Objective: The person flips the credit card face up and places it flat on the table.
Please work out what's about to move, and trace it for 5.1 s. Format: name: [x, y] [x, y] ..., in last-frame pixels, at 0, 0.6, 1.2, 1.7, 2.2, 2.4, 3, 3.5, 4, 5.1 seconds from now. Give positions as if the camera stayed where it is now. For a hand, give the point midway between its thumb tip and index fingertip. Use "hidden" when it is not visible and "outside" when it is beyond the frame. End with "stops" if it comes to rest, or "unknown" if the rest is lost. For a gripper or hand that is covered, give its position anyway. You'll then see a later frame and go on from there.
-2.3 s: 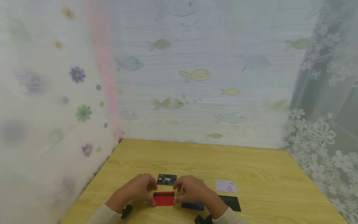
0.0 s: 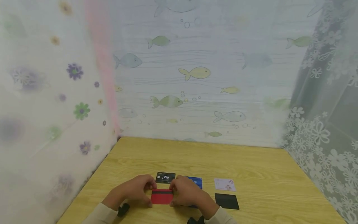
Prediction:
red and white card: [162, 197] [162, 193] [162, 186] [164, 178] [159, 179] [157, 180] [159, 185] [161, 189] [162, 192] [162, 194]
left hand: [152, 196] [155, 191] [159, 182] [159, 180] [154, 181] [152, 180] [151, 184] [152, 188] [152, 191] [152, 194]
right hand: [167, 197] [167, 197] [157, 189] [158, 181] [157, 179] [157, 179] [163, 186] [164, 191] [165, 195] [166, 197]

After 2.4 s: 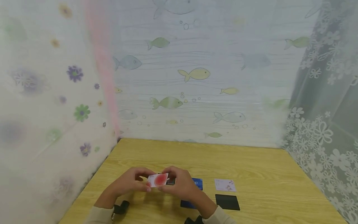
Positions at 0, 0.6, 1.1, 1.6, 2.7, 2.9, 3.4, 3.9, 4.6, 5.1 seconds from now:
red and white card: [158, 180] [159, 186] [161, 190] [162, 193] [163, 195] [163, 195] [163, 195] [163, 196] stops
left hand: [152, 181] [151, 185] [152, 189] [153, 193] [153, 195] [153, 195] [153, 195] [154, 192] [166, 190] [178, 191]
right hand: [158, 180] [163, 187] [165, 192] [166, 196] [167, 198] [167, 198] [167, 198] [170, 193] [186, 193] [194, 193]

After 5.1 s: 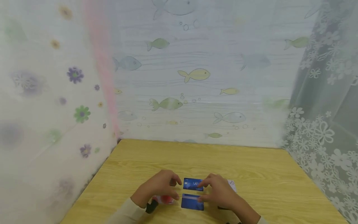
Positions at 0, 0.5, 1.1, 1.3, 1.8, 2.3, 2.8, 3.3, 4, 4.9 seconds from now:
blue VIP card: [192, 202] [192, 202] [193, 202] [192, 202] [193, 201] [194, 201] [195, 198] [195, 192] [194, 184] [195, 179]
left hand: [179, 192] [184, 197] [183, 201] [183, 201] [182, 201] [184, 201] [186, 194] [189, 188] [192, 178] [193, 183]
right hand: [195, 194] [199, 199] [199, 201] [199, 201] [199, 202] [200, 202] [199, 202] [200, 197] [191, 186] [192, 178]

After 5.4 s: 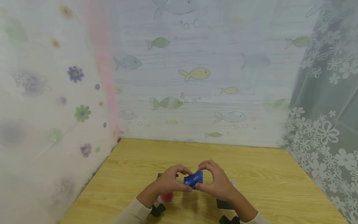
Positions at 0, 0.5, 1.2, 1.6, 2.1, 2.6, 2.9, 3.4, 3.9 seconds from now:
blue VIP card: [194, 179] [194, 178] [199, 188] [197, 194] [197, 200] [196, 198] [197, 199] [193, 204] [193, 204]
left hand: [191, 181] [188, 180] [186, 190] [185, 195] [185, 197] [184, 197] [185, 197] [191, 194] [208, 198]
right hand: [194, 178] [197, 182] [200, 192] [199, 198] [198, 200] [199, 200] [199, 200] [204, 196] [221, 195]

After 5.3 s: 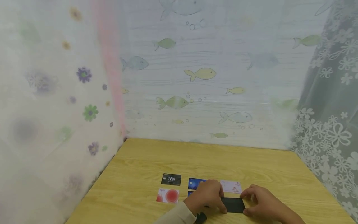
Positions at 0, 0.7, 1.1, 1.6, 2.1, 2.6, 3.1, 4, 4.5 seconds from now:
black VIP card: [233, 205] [233, 205] [233, 203] [234, 199] [233, 193] [232, 190] [233, 189] [233, 200] [233, 203]
left hand: [224, 205] [224, 204] [225, 201] [228, 197] [232, 191] [231, 191] [229, 193] [225, 201] [224, 204]
right hand: [239, 205] [240, 205] [239, 205] [231, 200] [228, 192] [232, 186] [237, 186] [241, 200] [241, 204]

